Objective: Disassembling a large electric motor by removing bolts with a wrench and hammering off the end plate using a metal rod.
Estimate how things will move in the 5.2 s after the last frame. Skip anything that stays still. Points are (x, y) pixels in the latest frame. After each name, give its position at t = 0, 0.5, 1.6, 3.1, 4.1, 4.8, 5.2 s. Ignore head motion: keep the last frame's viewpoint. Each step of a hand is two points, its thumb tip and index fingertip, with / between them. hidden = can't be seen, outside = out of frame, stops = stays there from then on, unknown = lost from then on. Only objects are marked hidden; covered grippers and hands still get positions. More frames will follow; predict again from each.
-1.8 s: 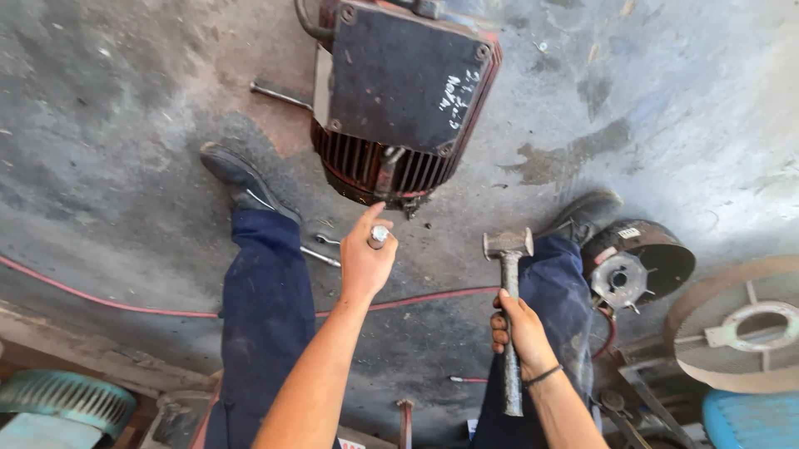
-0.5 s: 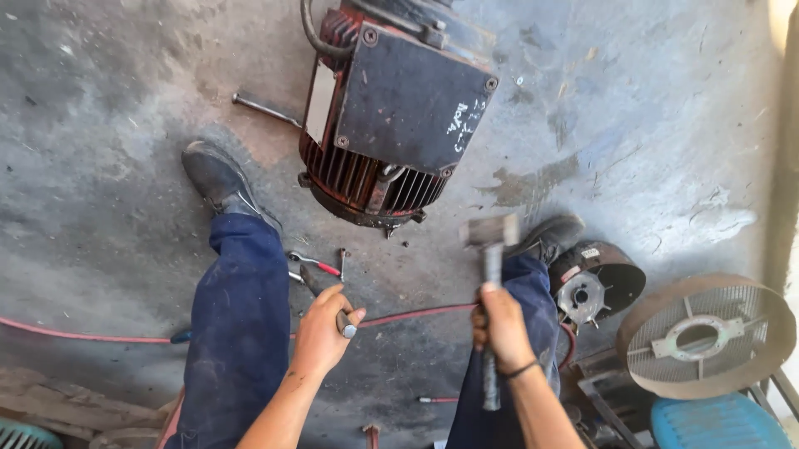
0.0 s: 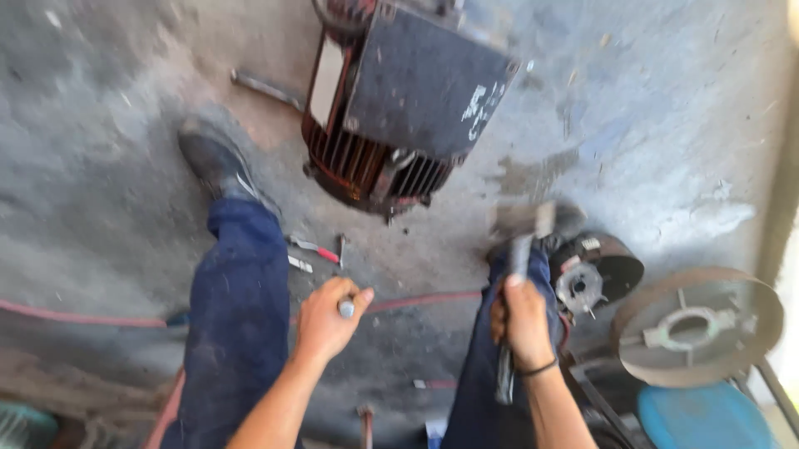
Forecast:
short steel sledgehammer: (517, 277) (478, 274) (465, 260) (451, 260) (465, 266) (518, 275) (447, 255)
metal chisel rod: (340, 302) (341, 284) (335, 284) (336, 283) (338, 278) (336, 279) (347, 278)
right hand: (514, 270)/(500, 286) (478, 268)/(470, 285) (467, 258)/(458, 277) (451, 249)/(442, 269) (469, 269)/(465, 281) (512, 263)/(505, 281) (450, 240)/(440, 259)

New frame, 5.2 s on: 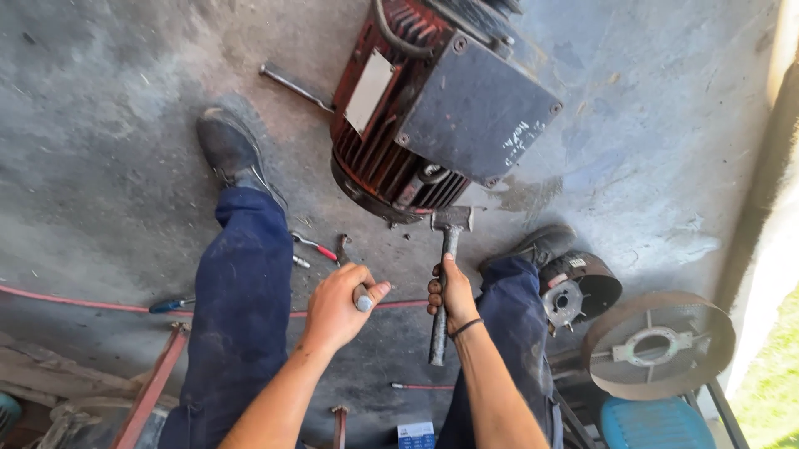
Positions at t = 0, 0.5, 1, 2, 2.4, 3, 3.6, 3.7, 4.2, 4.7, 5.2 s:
short steel sledgehammer: (447, 268) (450, 264) (455, 268) (486, 245) (454, 292) (523, 252) (520, 248) (439, 288) (445, 285) (442, 285) (451, 278)
metal chisel rod: (353, 282) (347, 289) (325, 270) (322, 287) (325, 282) (316, 286) (315, 283) (316, 291) (314, 285) (323, 297) (399, 367)
left hand: (387, 288)/(369, 295) (384, 292)/(363, 301) (377, 285)/(355, 288) (363, 312)/(359, 303) (367, 310)/(361, 299) (357, 310)/(357, 301) (355, 316)/(357, 301) (354, 320)/(356, 302) (359, 305)/(359, 284) (364, 302)/(359, 307) (449, 405)/(429, 403)
right hand: (451, 254)/(439, 271) (450, 255)/(442, 275) (468, 264)/(462, 279) (487, 263)/(460, 273) (456, 296)/(450, 315) (528, 257)/(500, 267) (505, 257)/(481, 269) (444, 288)/(436, 309) (435, 288)/(433, 302) (440, 273)/(431, 290) (451, 268)/(439, 284)

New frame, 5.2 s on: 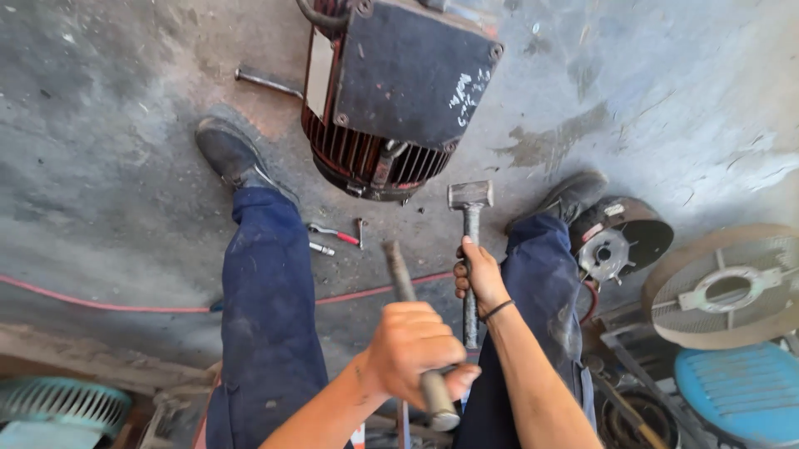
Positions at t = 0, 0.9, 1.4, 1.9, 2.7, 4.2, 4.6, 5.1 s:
short steel sledgehammer: (471, 247) (617, 305) (650, 255) outside (626, 224) (499, 215) (471, 208) (445, 235)
metal chisel rod: (416, 332) (415, 175) (383, 198) (392, 205) (403, 199) (373, 383) (400, 365) (406, 363)
round dark motor end plate: (360, 190) (360, 190) (360, 190) (360, 190) (360, 190) (360, 190) (360, 190) (343, 188)
left hand: (469, 362)/(448, 361) (458, 201)/(459, 185) (435, 206)/(426, 214) (453, 210)/(411, 227) (459, 194)/(463, 178) (415, 383)/(417, 358) (436, 370)/(442, 347) (435, 381)/(444, 364)
right hand: (469, 237)/(460, 255) (612, 330)/(601, 336) (679, 272)/(665, 320) outside (565, 254)/(572, 288) (509, 241)/(515, 214) (461, 210)/(469, 174) (401, 204)/(418, 164)

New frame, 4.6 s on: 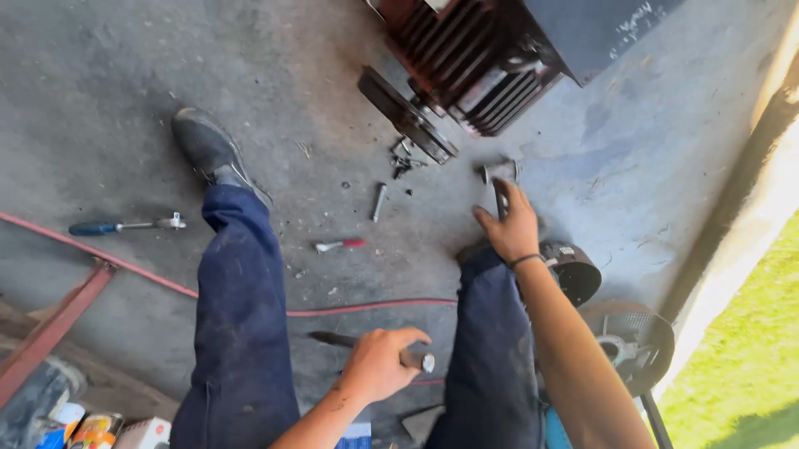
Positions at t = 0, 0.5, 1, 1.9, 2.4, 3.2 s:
short steel sledgehammer: (503, 206) (472, 222) (438, 239) stops
metal chisel rod: (371, 349) (377, 348) (366, 339) (355, 333) (376, 335) (394, 343)
round dark motor end plate: (407, 116) (354, 131) (347, 146) (318, 158) (234, 193) (172, 103)
left hand: (411, 365)/(424, 341) (409, 376)/(425, 359) (406, 364)/(417, 346) (396, 359)/(403, 341) (413, 359)/(421, 344) (445, 356)/(441, 365)
right hand: (479, 210)/(499, 178) (423, 181)/(459, 147) (429, 185)/(450, 171) (413, 162)/(435, 176) (376, 174)/(395, 203) (387, 121)/(341, 128)

